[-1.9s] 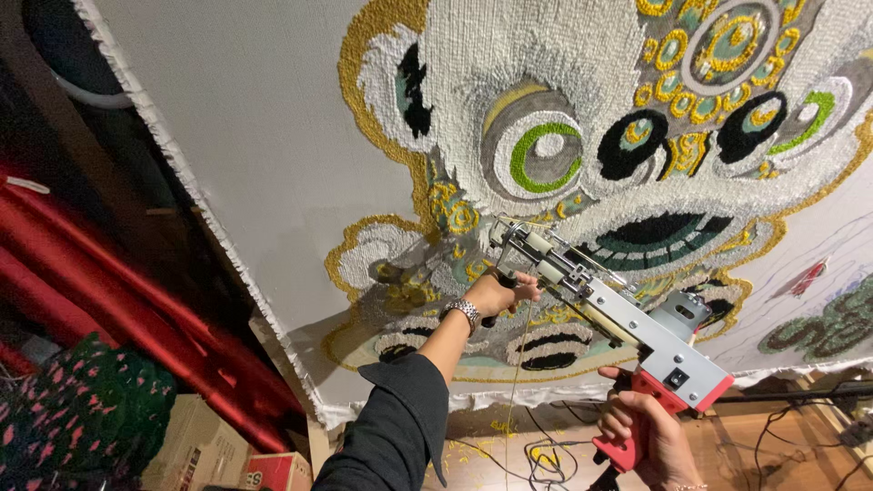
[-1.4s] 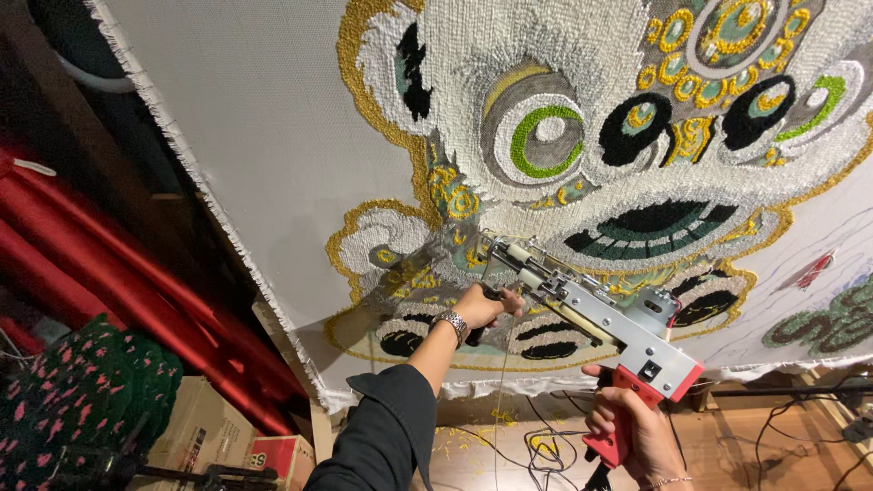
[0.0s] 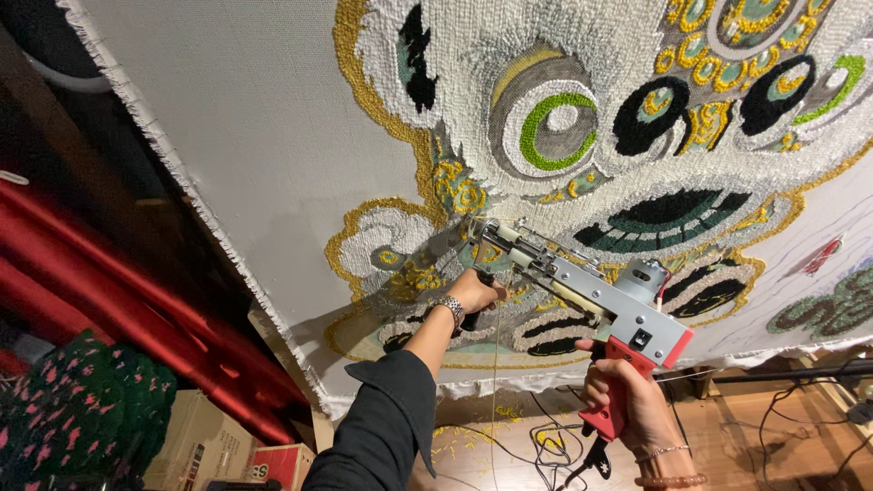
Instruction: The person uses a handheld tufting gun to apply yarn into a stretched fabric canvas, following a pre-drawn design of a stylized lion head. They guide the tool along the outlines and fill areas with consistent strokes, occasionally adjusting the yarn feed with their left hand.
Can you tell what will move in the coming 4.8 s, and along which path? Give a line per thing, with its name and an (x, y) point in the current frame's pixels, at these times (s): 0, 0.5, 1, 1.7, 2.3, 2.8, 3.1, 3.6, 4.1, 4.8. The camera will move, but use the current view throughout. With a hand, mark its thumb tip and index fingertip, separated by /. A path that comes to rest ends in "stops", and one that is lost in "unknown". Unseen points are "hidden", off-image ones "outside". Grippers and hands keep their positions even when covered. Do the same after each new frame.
silver and red tufting gun: (596, 291) (595, 287) (592, 282) (563, 259) (565, 247) (562, 246) (559, 244) (560, 247) (562, 244) (553, 252)
left hand: (504, 293)/(497, 297) (503, 294)/(491, 294) (516, 289)/(493, 291) (485, 247)/(472, 262) (469, 243)/(462, 254) (470, 239)/(460, 244) (464, 240)/(456, 245) (460, 242)/(454, 248) (460, 242)/(455, 244) (458, 242)/(450, 240)
right hand: (605, 362)/(579, 345) (605, 360)/(579, 344) (602, 355)/(578, 341) (606, 301)/(603, 259) (609, 284)/(603, 248) (604, 283)/(601, 253) (600, 284)/(598, 253) (598, 285)/(599, 257) (594, 289)/(600, 259) (586, 298)/(597, 289)

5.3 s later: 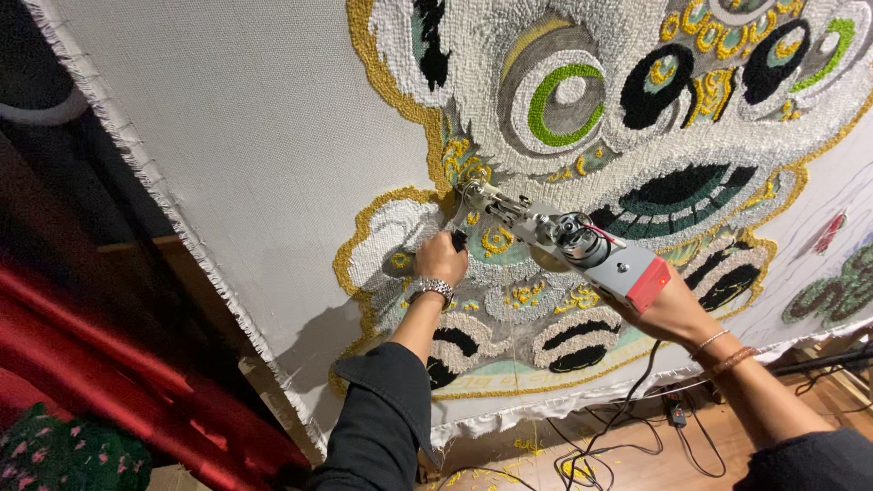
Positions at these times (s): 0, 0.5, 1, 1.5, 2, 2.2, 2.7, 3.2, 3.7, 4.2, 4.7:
silver and red tufting gun: (574, 245) (612, 254) (671, 274) (681, 290) (680, 293) (679, 293) (668, 292) (655, 289) (643, 271) (639, 263) (624, 251)
left hand: (466, 248)/(454, 249) (521, 257)/(516, 249) (551, 269)/(556, 259) (481, 219)/(469, 218) (482, 224)/(479, 225) (494, 230)/(485, 235) (492, 219)/(481, 222) (556, 292)/(541, 274) (541, 285)/(541, 291) (536, 288)/(532, 294) (538, 270)/(522, 265)
right hand: (601, 293)/(599, 270) (638, 317)/(625, 292) (699, 338)/(671, 306) (689, 363)/(667, 331) (688, 367)/(664, 334) (687, 369)/(665, 336) (678, 370)/(657, 338) (684, 360)/(653, 334) (674, 339)/(643, 316) (669, 332)/(639, 310) (652, 313)/(632, 294)

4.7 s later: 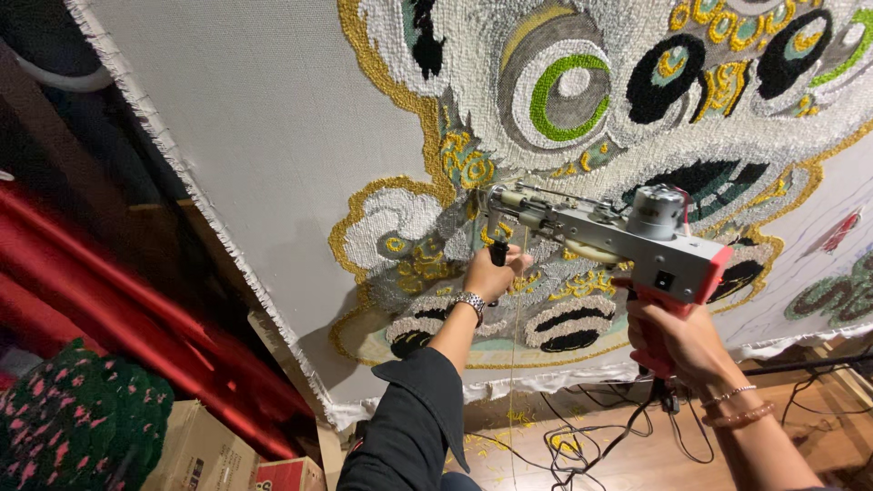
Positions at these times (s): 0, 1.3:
silver and red tufting gun: (617, 241) (576, 226)
left hand: (532, 256)/(519, 249) (497, 221)/(489, 220)
right hand: (634, 305)/(618, 285) (617, 262)/(620, 232)

